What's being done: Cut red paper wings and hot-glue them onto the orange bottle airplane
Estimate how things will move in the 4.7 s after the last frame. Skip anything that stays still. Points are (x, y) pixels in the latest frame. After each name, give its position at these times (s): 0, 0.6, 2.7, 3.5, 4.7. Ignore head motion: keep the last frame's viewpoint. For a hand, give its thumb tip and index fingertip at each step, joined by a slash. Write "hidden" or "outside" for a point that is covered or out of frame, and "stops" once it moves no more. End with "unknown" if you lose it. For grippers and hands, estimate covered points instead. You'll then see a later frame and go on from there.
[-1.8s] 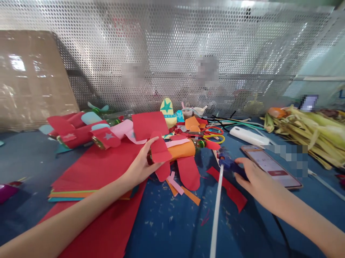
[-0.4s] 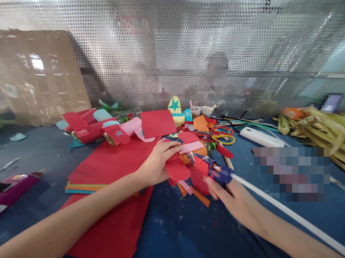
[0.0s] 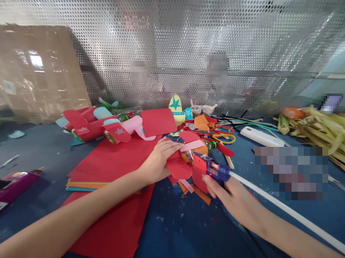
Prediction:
blue and red hot glue gun: hidden hidden hidden (234, 162) (234, 208)
left hand: (180, 164)/(184, 148) (181, 164)/(186, 147) (179, 165)/(186, 147) (180, 165)/(186, 147) (178, 163)/(186, 155)

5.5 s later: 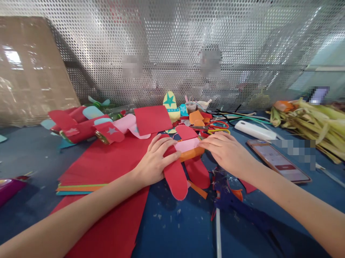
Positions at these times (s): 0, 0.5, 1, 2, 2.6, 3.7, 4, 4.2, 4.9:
orange bottle airplane with red wings: (187, 150) (187, 149) (187, 149) (186, 150) (187, 150) (187, 149) (190, 153) (190, 155) (192, 156)
blue and red hot glue gun: (230, 201) (230, 201) (231, 200) (229, 200) (229, 200) (255, 171) (260, 174) (264, 176) (257, 192)
left hand: (174, 163)/(181, 156) (173, 166)/(182, 151) (172, 164)/(163, 126) (174, 166)/(165, 131) (174, 166)/(165, 130) (174, 167)/(175, 141) (177, 173)/(183, 152) (178, 176)/(191, 164) (179, 178)/(196, 171)
right hand: (209, 146)/(198, 147) (220, 154)/(217, 153) (237, 210)/(230, 191) (215, 156)/(201, 147) (213, 154)/(202, 144) (262, 191)/(250, 171) unknown

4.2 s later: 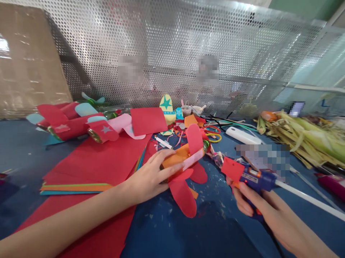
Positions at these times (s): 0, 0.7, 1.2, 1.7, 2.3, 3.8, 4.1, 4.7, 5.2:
orange bottle airplane with red wings: (183, 157) (185, 158) (187, 160) (188, 161) stops
blue and red hot glue gun: (249, 177) (243, 192) (236, 190) (240, 185) (241, 185) (244, 186) (244, 190) (243, 179) (240, 183)
left hand: (172, 176)/(184, 166) (172, 178)/(189, 172) (171, 177)/(190, 176) stops
right hand: (236, 182)/(232, 188) (234, 203)/(242, 227) (228, 207)/(242, 227) (232, 198)/(250, 224) (235, 196)/(253, 228) (236, 201)/(260, 232) (237, 210)/(260, 236) (234, 192)/(258, 226) (235, 196)/(259, 228)

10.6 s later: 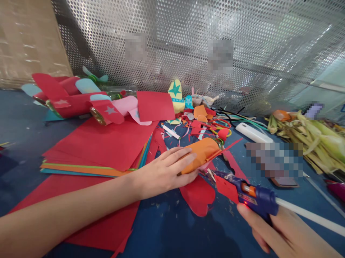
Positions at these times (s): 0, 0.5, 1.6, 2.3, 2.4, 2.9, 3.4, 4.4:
orange bottle airplane with red wings: (199, 154) (199, 154) (199, 155) (198, 153) (195, 151) (190, 145) (188, 145) (189, 147)
blue and red hot glue gun: hidden (256, 183) hidden hidden (251, 183) (237, 177) (231, 183) (231, 183)
left hand: (183, 173)/(197, 173) (183, 172)/(198, 172) (181, 171)/(201, 172) (180, 169)/(198, 170) (179, 167)/(195, 166) (173, 158)/(182, 144) (173, 162)/(180, 152) (173, 164)/(185, 148)

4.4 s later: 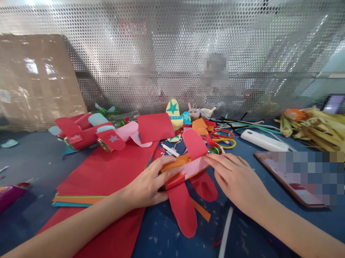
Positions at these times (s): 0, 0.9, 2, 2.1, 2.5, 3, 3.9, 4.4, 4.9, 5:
orange bottle airplane with red wings: (188, 167) (187, 158) (182, 150) (180, 147) (178, 145) (188, 150) (199, 153) (196, 155) (182, 145) (183, 147)
left hand: (173, 187)/(183, 169) (173, 180)/(175, 151) (158, 147)/(165, 145) (156, 144)/(164, 145) (153, 143)/(163, 145) (168, 173)/(164, 141) (170, 176)/(159, 138) (169, 175)/(164, 143) (157, 151)/(155, 139) (160, 153)/(157, 140)
right hand: (218, 167)/(203, 158) (217, 160)/(207, 145) (218, 158)/(223, 139) (222, 156)/(228, 138) (211, 162)/(211, 162) (215, 154)/(209, 147) (218, 150)/(212, 150) (218, 152)/(212, 143) (209, 163)/(204, 158) (208, 168)/(205, 166)

